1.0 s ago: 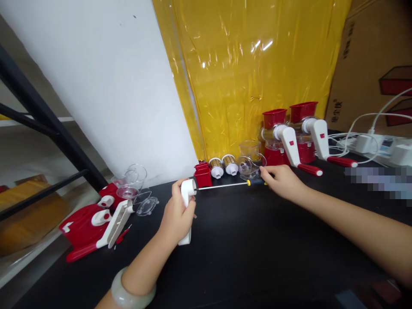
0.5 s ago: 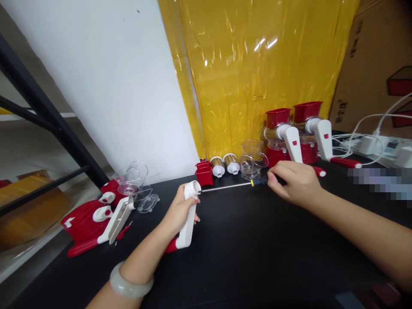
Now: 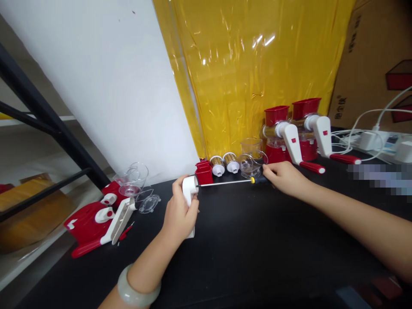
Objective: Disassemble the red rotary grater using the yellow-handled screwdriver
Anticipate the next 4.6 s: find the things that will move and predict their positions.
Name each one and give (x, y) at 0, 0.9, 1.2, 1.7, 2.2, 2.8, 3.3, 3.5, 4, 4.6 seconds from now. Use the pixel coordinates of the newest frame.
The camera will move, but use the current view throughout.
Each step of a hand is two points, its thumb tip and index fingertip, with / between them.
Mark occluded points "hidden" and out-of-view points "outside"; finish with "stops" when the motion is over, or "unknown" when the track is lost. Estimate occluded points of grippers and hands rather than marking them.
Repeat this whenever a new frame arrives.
white crank handle with red grip: (190, 204) (191, 201) (189, 202) (194, 213) (192, 206) (192, 210) (189, 205) stops
yellow and black screwdriver: (247, 181) (248, 183) (246, 180) (252, 179) (250, 180) (250, 176) (248, 178) (250, 179) (248, 175) (244, 173)
left hand: (194, 196)/(186, 179) (196, 198)/(187, 177) (193, 199)/(185, 178) (202, 201)/(197, 185) (197, 200)/(189, 179) (200, 199)/(194, 182) (195, 199)/(188, 179) (196, 199)/(192, 182) (198, 201)/(193, 181) (196, 196)/(189, 183)
right hand: (261, 168)/(274, 182) (258, 169)/(267, 182) (264, 167)/(276, 181) (272, 161)/(279, 171) (266, 165)/(274, 176) (270, 157)/(274, 164) (265, 162)/(276, 175) (270, 169)/(277, 171) (267, 153)/(273, 168) (265, 169)/(269, 160)

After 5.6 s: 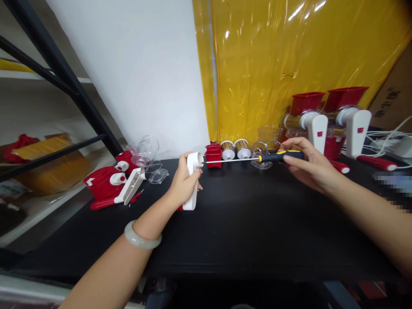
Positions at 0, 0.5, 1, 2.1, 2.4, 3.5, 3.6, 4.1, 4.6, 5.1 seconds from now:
right hand: (286, 153)/(285, 148) (283, 156)/(284, 146) (282, 147)/(279, 156) (283, 157)/(284, 145) (285, 148)/(281, 151) (286, 146)/(282, 150) (282, 153)/(284, 147) (286, 147)/(281, 150) (297, 141)/(284, 150) (296, 143)/(283, 150)

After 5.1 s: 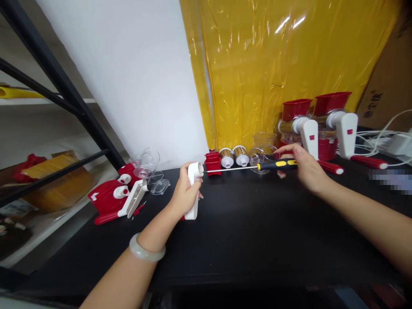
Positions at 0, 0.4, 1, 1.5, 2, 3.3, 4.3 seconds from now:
left hand: (201, 181)/(195, 167) (200, 181)/(195, 166) (201, 181)/(196, 167) (201, 182)/(196, 168) (201, 183)/(197, 168) (202, 182)/(196, 168) (210, 188)/(201, 169)
right hand: (288, 148)/(278, 155) (278, 164)/(281, 152) (278, 158)/(284, 151) (279, 157)/(284, 155) (279, 153)/(281, 156) (276, 161)/(279, 154) (275, 163)/(280, 158)

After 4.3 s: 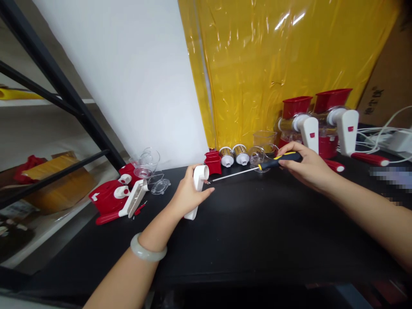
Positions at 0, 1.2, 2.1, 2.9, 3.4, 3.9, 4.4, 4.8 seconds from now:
white crank handle with red grip: (195, 191) (196, 199) (191, 183) (185, 180) (187, 180) (185, 181) (187, 201) (194, 185)
left hand: (211, 187)/(202, 168) (208, 194)/(209, 179) (207, 178)/(193, 166) (200, 174)/(183, 164) (198, 179)/(185, 164) (193, 181)/(187, 165) (198, 192)/(199, 178) (197, 182)/(193, 165)
right hand: (275, 162)/(280, 157) (276, 164)/(281, 158) (283, 159)/(289, 154) (280, 161)/(281, 158) (281, 153)/(279, 164) (282, 152)/(279, 164) (275, 158)/(277, 166) (269, 161)/(284, 177)

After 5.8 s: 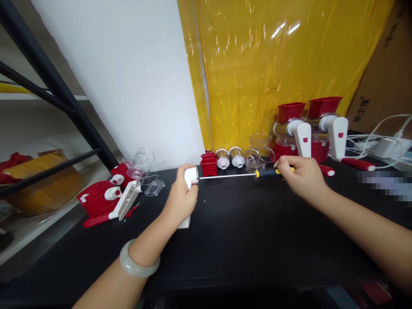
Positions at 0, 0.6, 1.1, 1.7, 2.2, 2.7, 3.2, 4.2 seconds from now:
white crank handle with red grip: (188, 197) (185, 186) (187, 189) (189, 192) (197, 195) (188, 199) (193, 190) (193, 203)
yellow and black screwdriver: (250, 174) (249, 175) (254, 178) (250, 176) (257, 181) (251, 176) (253, 180) (255, 179)
left hand: (195, 188)/(193, 170) (192, 185)/(186, 165) (192, 187)/(190, 169) (195, 187)/(195, 168) (198, 190)/(204, 171) (197, 191)/(195, 170) (197, 190)/(200, 172) (201, 195)/(204, 177)
right hand: (277, 161)/(281, 175) (271, 161)/(278, 174) (271, 162)/(290, 179) (267, 165)/(279, 179) (267, 165)/(278, 184) (274, 168)/(280, 179) (263, 166)/(270, 179) (265, 164)/(275, 178)

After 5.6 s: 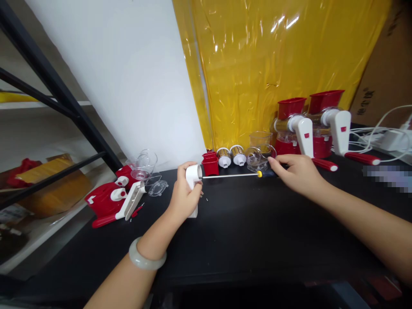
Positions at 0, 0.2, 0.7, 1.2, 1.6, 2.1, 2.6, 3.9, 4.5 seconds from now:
white crank handle with red grip: (192, 190) (191, 185) (186, 183) (186, 183) (186, 182) (186, 182) (187, 182) (198, 190) (192, 197)
left hand: (199, 185)/(193, 166) (199, 183)/(187, 165) (198, 183)/(186, 175) (198, 183)/(186, 175) (198, 182)/(186, 174) (198, 181)/(188, 174) (197, 181)/(189, 173) (199, 188)/(205, 170) (200, 189)/(200, 171)
right hand: (268, 159)/(282, 175) (273, 157)/(287, 174) (276, 159)/(288, 174) (277, 159)/(289, 174) (277, 158)/(289, 174) (273, 158)/(285, 175) (274, 158)/(287, 175) (260, 164)/(277, 183) (262, 166)/(275, 176)

